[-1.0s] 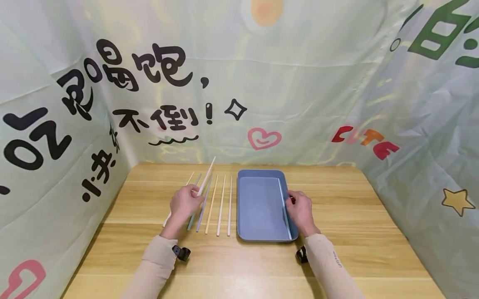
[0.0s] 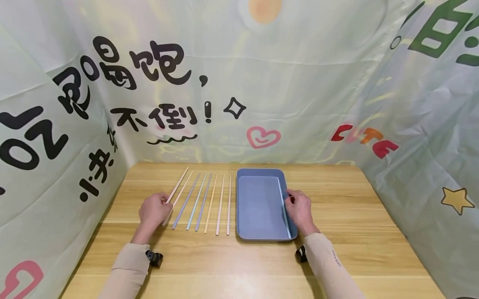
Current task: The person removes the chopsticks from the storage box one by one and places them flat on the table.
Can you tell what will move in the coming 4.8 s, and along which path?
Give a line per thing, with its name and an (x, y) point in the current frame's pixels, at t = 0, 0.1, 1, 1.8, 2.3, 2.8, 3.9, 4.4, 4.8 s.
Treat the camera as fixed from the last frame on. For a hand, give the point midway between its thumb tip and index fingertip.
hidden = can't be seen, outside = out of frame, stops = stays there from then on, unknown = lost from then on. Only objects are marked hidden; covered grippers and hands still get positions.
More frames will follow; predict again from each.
left hand: (171, 202) (171, 203) (170, 205) (205, 186) (228, 187) (245, 193) (284, 215) (288, 221) (287, 222)

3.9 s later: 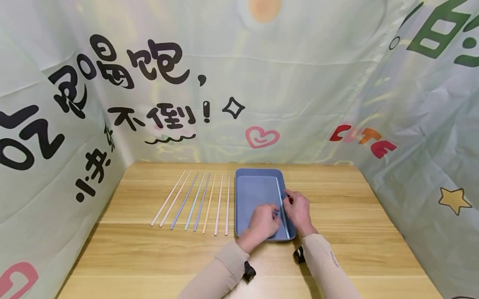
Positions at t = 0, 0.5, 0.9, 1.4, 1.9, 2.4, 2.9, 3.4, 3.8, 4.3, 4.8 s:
light blue chopstick: (282, 208) (282, 208) (280, 207) (277, 208) (274, 203) (252, 192) (221, 189) (201, 188) (186, 190) (168, 190) (162, 195)
left hand: (283, 215) (287, 222) (286, 222) (284, 224) (279, 219) (256, 204) (225, 199) (205, 197) (189, 197) (168, 202) (160, 205)

